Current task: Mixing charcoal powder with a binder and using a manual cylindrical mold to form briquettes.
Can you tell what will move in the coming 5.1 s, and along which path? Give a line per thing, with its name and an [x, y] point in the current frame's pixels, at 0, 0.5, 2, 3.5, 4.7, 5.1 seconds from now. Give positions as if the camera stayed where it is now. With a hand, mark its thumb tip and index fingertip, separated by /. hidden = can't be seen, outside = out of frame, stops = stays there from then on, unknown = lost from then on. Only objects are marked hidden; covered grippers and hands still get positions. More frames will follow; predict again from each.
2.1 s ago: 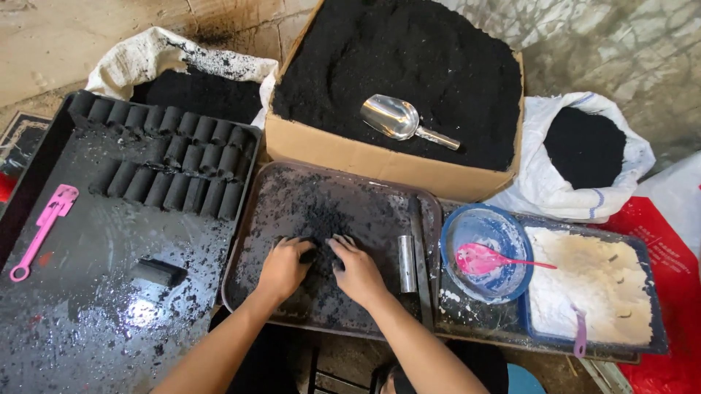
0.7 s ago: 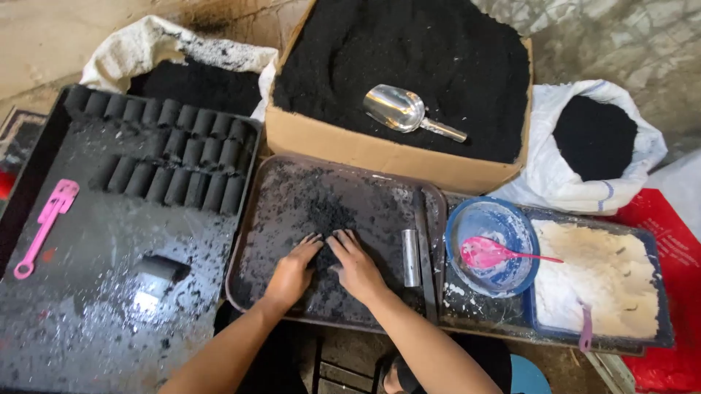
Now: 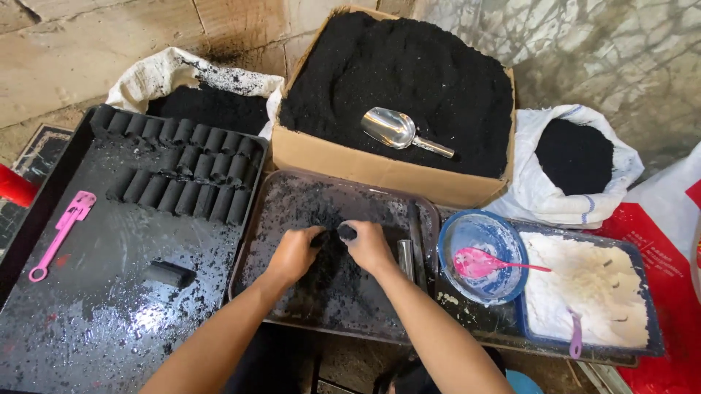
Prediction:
damp black charcoal mixture: [329, 247] [324, 250] [318, 259] [317, 246] [333, 250] [323, 244]
left hand: [318, 247]/[325, 233] [329, 292]/[303, 242] [306, 286]/[317, 238] [310, 271]/[309, 233] [320, 284]/[324, 238] [319, 269]/[322, 234]
right hand: [343, 240]/[340, 225] [343, 263]/[335, 235] [335, 277]/[321, 245] [325, 262]/[328, 231] [337, 271]/[360, 252] [329, 261]/[331, 238]

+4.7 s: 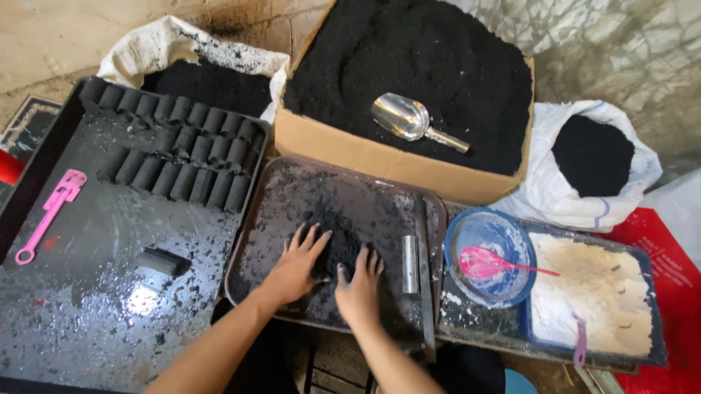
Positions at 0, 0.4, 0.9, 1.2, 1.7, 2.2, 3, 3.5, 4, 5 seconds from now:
damp black charcoal mixture: [337, 245] [327, 238] [328, 252] [329, 240] [330, 247] [331, 240] [334, 245] [322, 245] [329, 248] [325, 243]
left hand: [322, 280]/[329, 232] [322, 264]/[327, 227] [292, 287]/[325, 250] [312, 267]/[326, 240] [325, 251]/[330, 231] [324, 260]/[284, 240] [336, 221]/[326, 188] [319, 217]/[313, 196] [325, 229]/[310, 203] [281, 210]/[292, 197]
right hand: [340, 267]/[365, 247] [332, 256]/[335, 232] [340, 285]/[335, 254] [346, 262]/[336, 243] [347, 250]/[333, 224] [353, 263]/[376, 247] [343, 220]/[339, 200] [322, 213]/[315, 206] [331, 204]/[328, 190] [325, 237]/[338, 219]

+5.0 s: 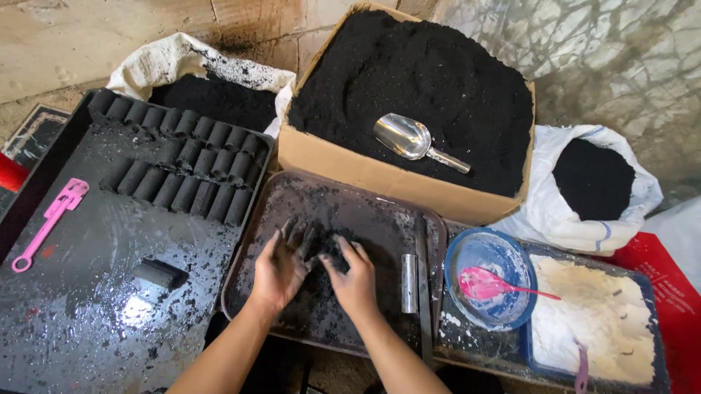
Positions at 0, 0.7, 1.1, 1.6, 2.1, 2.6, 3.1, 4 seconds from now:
damp black charcoal mixture: [323, 263] [335, 252] [333, 258] [331, 259] [331, 260] [338, 261] [344, 266] [339, 268]
left hand: [280, 229]/[292, 215] [291, 235]/[307, 221] [287, 245]/[301, 230] [301, 262]/[300, 239] [319, 284]/[281, 256] [331, 270]/[310, 233] [340, 275]/[331, 234] [330, 333]/[314, 256]
right hand: [323, 256]/[337, 238] [336, 257]/[337, 259] [339, 252]/[346, 253] [341, 249]/[338, 255] [355, 279]/[362, 255] [360, 257]/[369, 241] [362, 267]/[365, 247] [346, 316]/[365, 269]

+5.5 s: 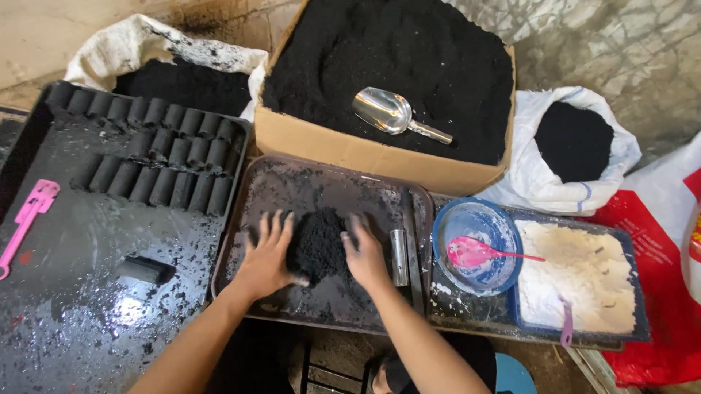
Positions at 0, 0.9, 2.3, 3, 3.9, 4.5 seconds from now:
left hand: [308, 285]/[294, 216] [299, 288]/[294, 226] [300, 255]/[311, 225] [329, 276]/[293, 225] [285, 285]/[303, 213] [309, 269]/[316, 212]
right hand: [343, 237]/[352, 218] [331, 264]/[347, 234] [339, 245]/[329, 221] [328, 236]/[343, 223] [345, 283]/[331, 233] [334, 255]/[318, 221]

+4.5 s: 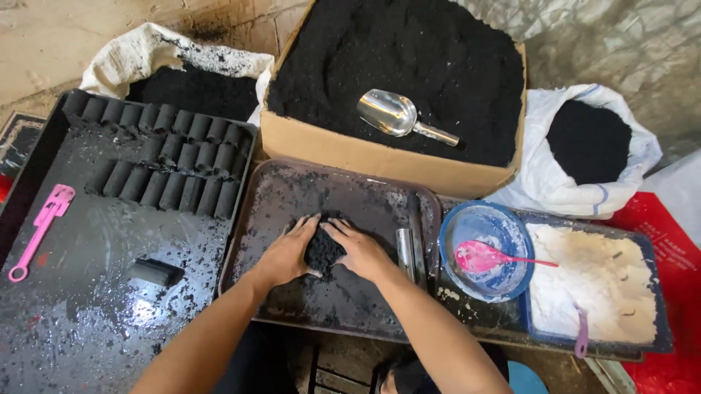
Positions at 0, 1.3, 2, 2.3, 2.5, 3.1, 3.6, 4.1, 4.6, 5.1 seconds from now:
damp black charcoal mixture: [324, 247] [326, 249] [322, 239] [315, 236] [317, 240] [325, 239] stops
left hand: [314, 274]/[322, 216] [319, 273]/[296, 239] [315, 255]/[303, 223] [311, 240]/[298, 212] [306, 235]/[294, 207] [316, 257]/[300, 216] [325, 257]/[301, 210] [317, 268]/[328, 239] [302, 261]/[308, 233] [316, 267]/[308, 230]
right hand: [340, 260]/[324, 226] [341, 267]/[362, 247] [333, 242]/[342, 222] [326, 220]/[329, 207] [325, 208]/[324, 194] [330, 236]/[328, 227] [331, 242]/[340, 222] [329, 244]/[346, 248] [340, 242]/[344, 238] [331, 255]/[336, 235]

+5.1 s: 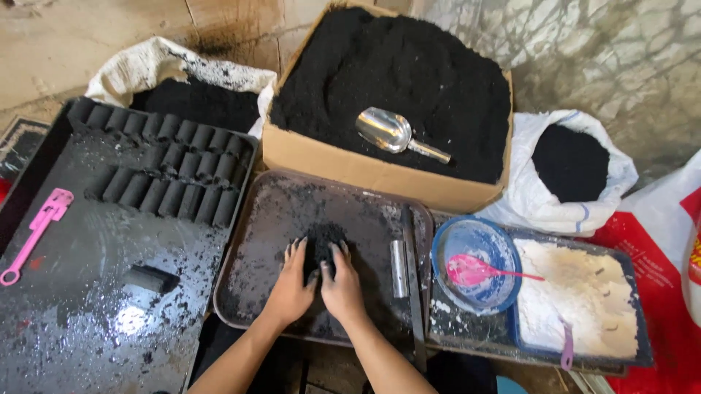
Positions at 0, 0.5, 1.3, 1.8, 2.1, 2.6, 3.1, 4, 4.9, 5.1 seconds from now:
damp black charcoal mixture: [322, 247] [318, 256] [326, 256] [329, 285] [329, 285] [329, 285] [329, 285] [329, 285] [329, 285] [338, 271]
metal cylindrical mold: [399, 268] [399, 268] [399, 268] [416, 273] [405, 298] [370, 325] [362, 318] [376, 318] [376, 279] [379, 275]
left hand: [312, 274]/[305, 237] [302, 251]/[306, 241] [313, 302]/[316, 273] [329, 335]/[334, 303] [342, 350]/[348, 319] [344, 339]/[340, 319] [335, 331]/[339, 319] [390, 339]/[396, 329] [381, 299]/[379, 267] [346, 293]/[333, 264]
right hand: [326, 263]/[332, 243] [327, 245]/[332, 243] [358, 277]/[361, 255] [406, 310]/[424, 293] [396, 327]/[411, 329] [398, 388]/[416, 372] [395, 373]/[401, 358] [380, 333]/[385, 312] [379, 289]/[380, 275] [379, 290]/[383, 278]

